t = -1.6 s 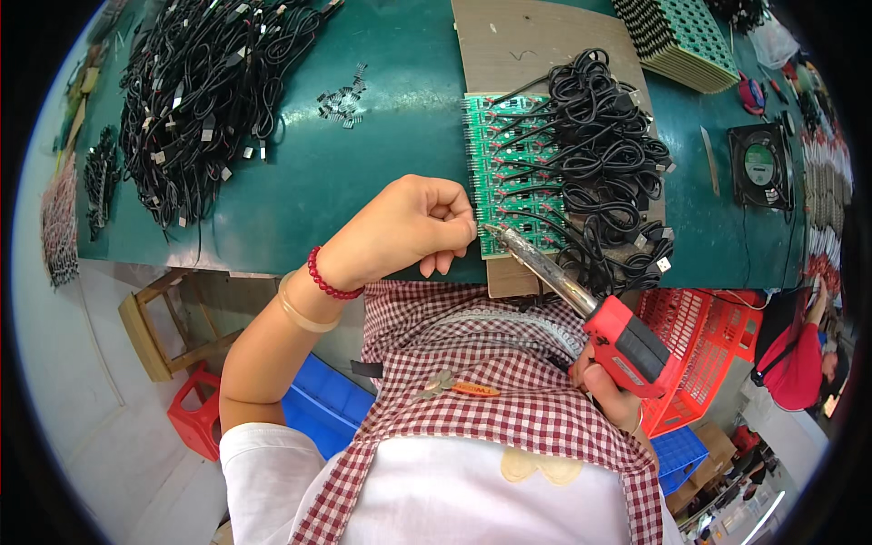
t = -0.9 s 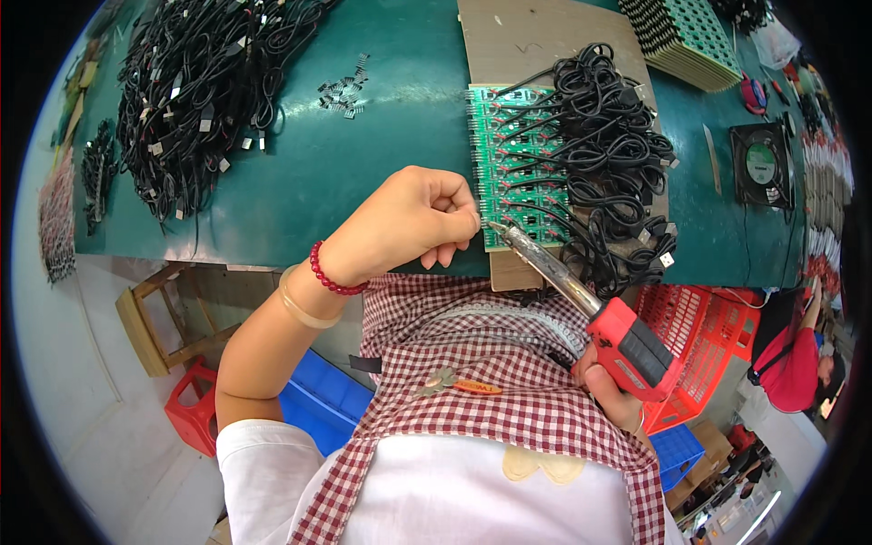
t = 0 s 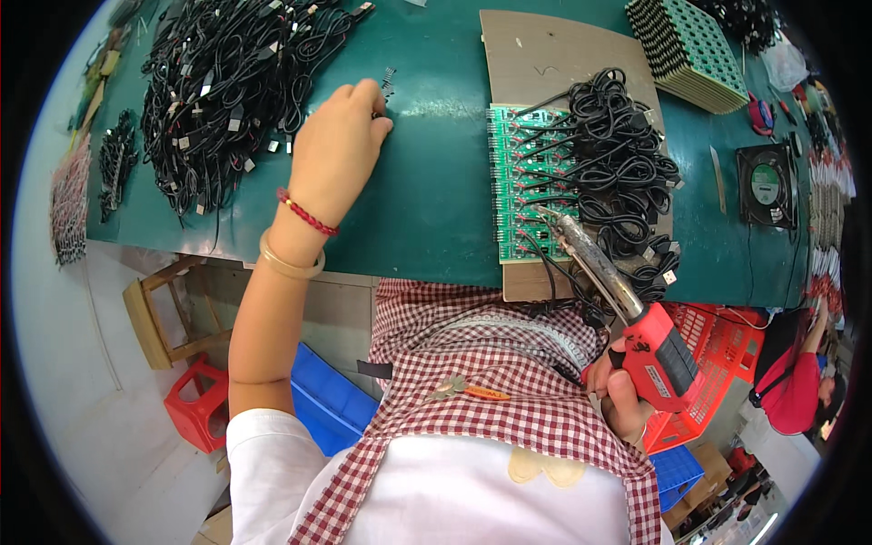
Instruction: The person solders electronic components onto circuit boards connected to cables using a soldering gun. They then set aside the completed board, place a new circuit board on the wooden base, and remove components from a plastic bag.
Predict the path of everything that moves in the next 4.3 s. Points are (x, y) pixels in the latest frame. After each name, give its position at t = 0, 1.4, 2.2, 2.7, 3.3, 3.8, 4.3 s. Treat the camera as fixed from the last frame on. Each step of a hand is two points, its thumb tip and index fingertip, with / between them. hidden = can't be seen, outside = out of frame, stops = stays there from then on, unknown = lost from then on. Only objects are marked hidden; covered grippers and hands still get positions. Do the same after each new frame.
red soldering gun: (650, 338) (638, 289) (629, 349) (628, 348) (622, 349) (625, 351) (623, 357)
tiny black pinned component: hidden (566, 344) (497, 250) stops
left hand: (379, 116)/(371, 107) (553, 348)/(551, 340) (491, 254)/(481, 260) stops
right hand: (612, 377)/(618, 340) (572, 354)/(592, 304) (599, 391)/(597, 353) (594, 387)/(590, 379) (584, 392)/(584, 384) (591, 391)/(594, 365) (586, 395)/(587, 389)

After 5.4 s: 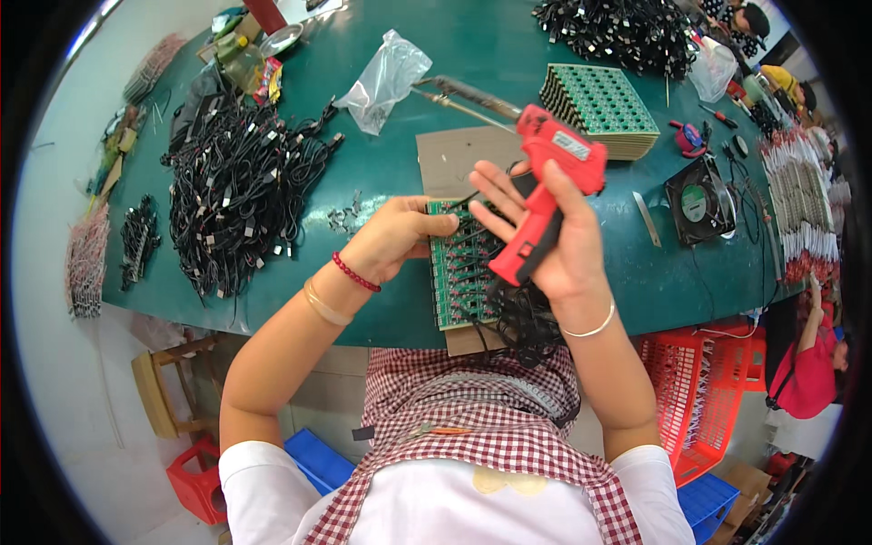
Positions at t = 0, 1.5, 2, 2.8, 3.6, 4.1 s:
red soldering gun: (552, 147) (627, 245) (701, 265) (687, 299) (656, 273) (682, 278)
green circuit board strip with black cables: (451, 264) (457, 292) (523, 220) (128, 263) (134, 251) (134, 251)
green circuit board strip with black cables: (486, 262) (486, 262) (486, 262) (486, 262) (460, 284) (447, 282)
left hand: (454, 217)/(463, 214) (451, 269)/(450, 237) (487, 142)/(546, 160) (142, 248)/(148, 246) (460, 279)/(432, 228) (355, 204)/(348, 197)
right hand: (555, 165)/(524, 169) (626, 262)/(601, 259) (706, 282)/(687, 268) (683, 307)/(665, 296) (651, 291)/(627, 282) (678, 298)/(653, 286)

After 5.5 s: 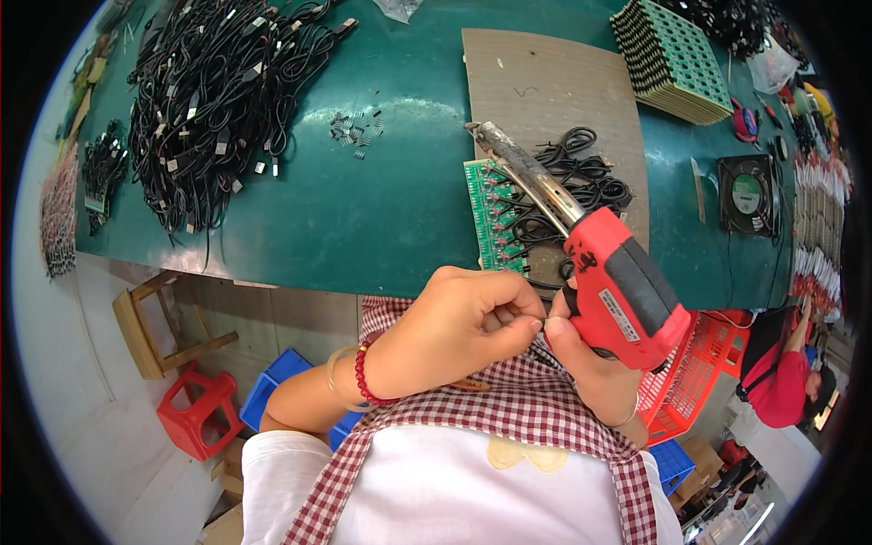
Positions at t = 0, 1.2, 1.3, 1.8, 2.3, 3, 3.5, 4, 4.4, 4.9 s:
red soldering gun: (609, 266) (616, 270) (616, 270) (625, 268) (620, 277) (642, 277) (661, 271) (620, 246) (595, 256) (642, 276)
tiny black pinned component: (544, 322) (471, 180) (470, 180) (470, 180) (470, 179) (471, 180) hidden hidden hidden hidden
tiny black pinned component: hidden hidden hidden hidden hidden hidden hidden hidden (540, 313) (473, 193)
left hand: (530, 324)/(526, 325) (462, 183)/(460, 192) (462, 183)/(460, 192) unknown
right hand: (555, 327)/(571, 281) (589, 316)/(594, 291) (590, 312)/(592, 296) (598, 308)/(596, 296) (588, 323)/(586, 317) (611, 317)/(613, 294) (628, 309)/(625, 287) (558, 313)/(581, 251) (553, 318)/(554, 297) (609, 320)/(610, 286)

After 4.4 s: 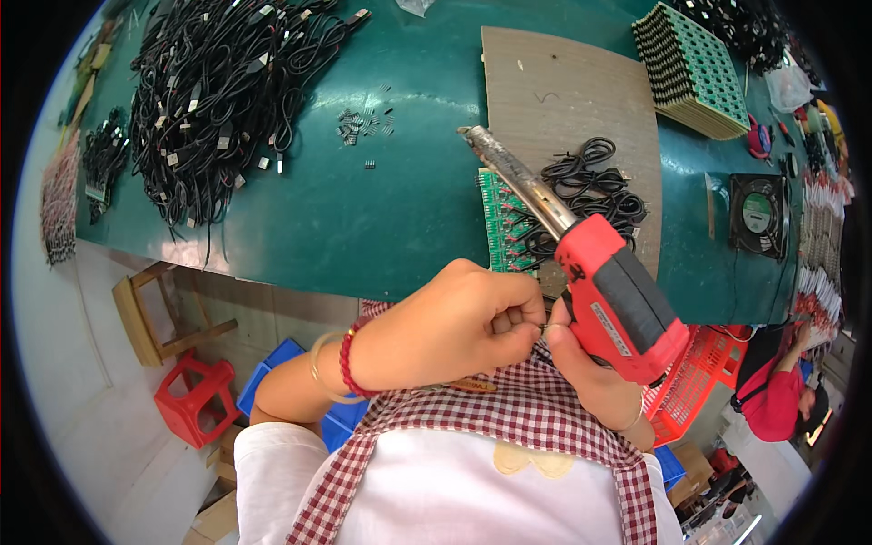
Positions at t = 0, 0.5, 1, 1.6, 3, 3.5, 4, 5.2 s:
red soldering gun: (604, 272) (649, 293) (632, 291) (624, 300) (628, 296) (637, 301) (644, 306) (643, 292)
tiny black pinned component: (545, 327) (482, 199) (483, 197) (483, 198) hidden (485, 197) hidden hidden
left hand: (528, 326)/(525, 324) (475, 200)/(470, 211) stops
right hand: (558, 332)/(560, 312) (613, 335)/(616, 301) (602, 336)/(605, 305) (594, 341)/(595, 332) (595, 337)/(597, 330) (599, 338)/(604, 323) (606, 344)/(611, 310) (568, 346)/(578, 312)

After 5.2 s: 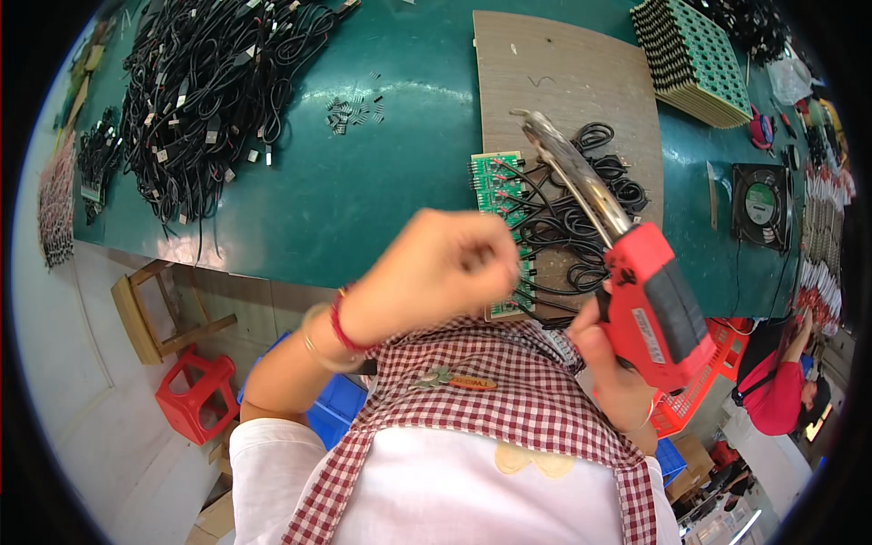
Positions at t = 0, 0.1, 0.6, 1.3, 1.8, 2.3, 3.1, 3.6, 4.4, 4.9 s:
red soldering gun: (644, 282) (657, 293) (624, 301) (629, 301) (623, 311) (640, 313) (658, 282) (626, 280) (645, 314) (629, 314)
tiny black pinned component: hidden hidden hidden hidden hidden hidden hidden (554, 336) (480, 212) (481, 212)
left hand: (507, 276)/(505, 275) (480, 219)/(474, 227) (472, 198)/(465, 208) (473, 200)/(466, 209) (474, 200)/(466, 206) (418, 146)/(411, 137) (522, 299)/(530, 295) (546, 339)/(544, 335) (475, 212)/(467, 223) (476, 212)/(468, 223)
right hand: (567, 338)/(578, 302) (596, 339)/(611, 294) (589, 347)/(598, 318) (591, 346)/(599, 313) (590, 350)/(590, 342) (599, 351)/(610, 319) (577, 336)/(604, 282) (557, 337)/(564, 316) (607, 353)/(616, 315) (595, 353)/(600, 326)

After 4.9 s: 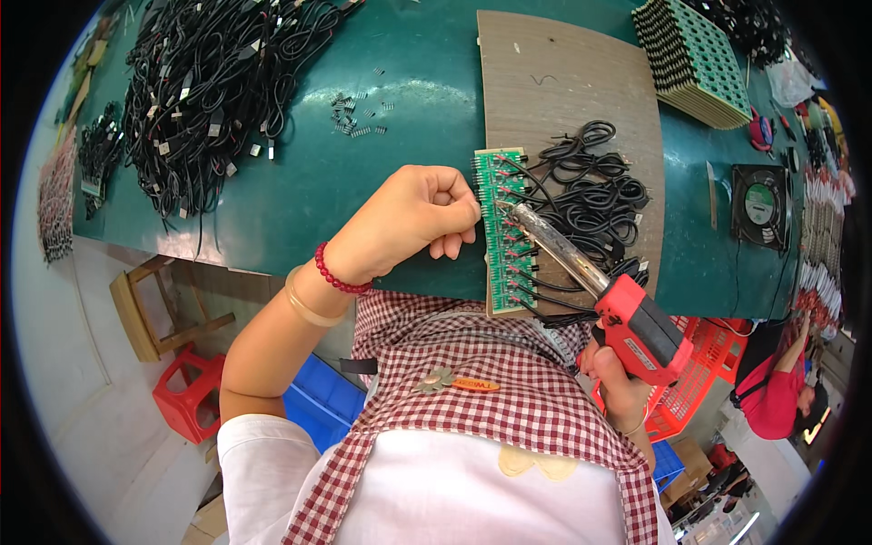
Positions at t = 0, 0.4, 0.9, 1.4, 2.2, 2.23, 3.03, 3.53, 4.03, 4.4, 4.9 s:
red soldering gun: (629, 312) (622, 310) (623, 309) (622, 320) (652, 317) (652, 318) (647, 287) (637, 277) (641, 277) (646, 296) (630, 322)
tiny black pinned component: hidden hidden hidden hidden hidden hidden hidden (561, 338) (556, 341) (524, 288) (482, 226)
left hand: (477, 209)/(469, 220) (477, 208)/(469, 218) (477, 209)/(469, 219) (477, 208)/(469, 218) (391, 134)/(382, 126) (390, 134)/(382, 126) (540, 323)/(541, 323) (553, 343)/(539, 336) (541, 346)/(538, 338) (493, 281)/(490, 283) (480, 226)/(470, 236)
right hand: (596, 351)/(600, 325) (590, 348)/(587, 344) (592, 347)/(591, 340) (583, 364)/(586, 350) (611, 355)/(616, 317) (611, 356)/(616, 318) (569, 346)/(598, 290) (559, 349)/(583, 288) (561, 346)/(587, 288) (575, 347)/(594, 301) (598, 364)/(601, 327)

